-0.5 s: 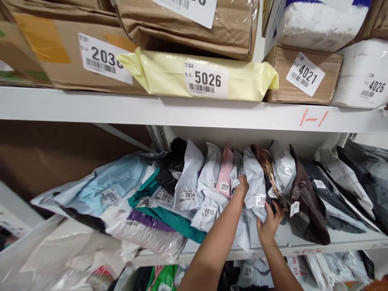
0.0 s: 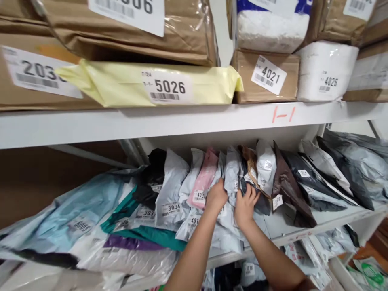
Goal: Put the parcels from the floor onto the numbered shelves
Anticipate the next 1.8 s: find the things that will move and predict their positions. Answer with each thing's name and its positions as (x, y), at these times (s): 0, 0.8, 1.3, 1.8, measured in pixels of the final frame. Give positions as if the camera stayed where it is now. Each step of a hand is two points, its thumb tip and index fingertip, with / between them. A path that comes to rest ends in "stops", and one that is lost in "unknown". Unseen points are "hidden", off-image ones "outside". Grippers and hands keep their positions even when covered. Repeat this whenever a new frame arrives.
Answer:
dark gray mailer with white label: (304, 179) (301, 174) (298, 171) (296, 165)
left hand: (222, 189)/(225, 186) (263, 184)/(263, 170) (267, 223)/(258, 209) (276, 243)/(275, 230)
right hand: (240, 200)/(236, 192) (306, 202)/(307, 182) (301, 193)/(298, 180) (293, 177)/(292, 177)

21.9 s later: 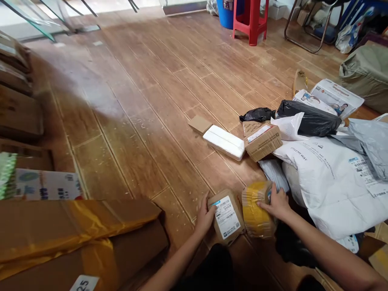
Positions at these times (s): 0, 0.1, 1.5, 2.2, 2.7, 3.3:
printed cardboard box with shipping label: (263, 141) (263, 141) (221, 227) (223, 212) stops
flat cardboard box with black print: (252, 128) (252, 128) (252, 128) (253, 134) (242, 153) (265, 156)
small plain cardboard box: (199, 124) (199, 124) (199, 124) (198, 125) (193, 129) (180, 141)
left hand: (216, 204)/(212, 191) (222, 204)/(217, 190) (226, 199)/(235, 187) (207, 138)/(204, 127) (201, 142)/(207, 129) (188, 139)/(177, 137)
right hand: (259, 193)/(272, 174) (258, 179)/(267, 159) (233, 235)/(229, 200) (248, 149)/(255, 132) (247, 163)/(232, 149) (274, 154)/(267, 149)

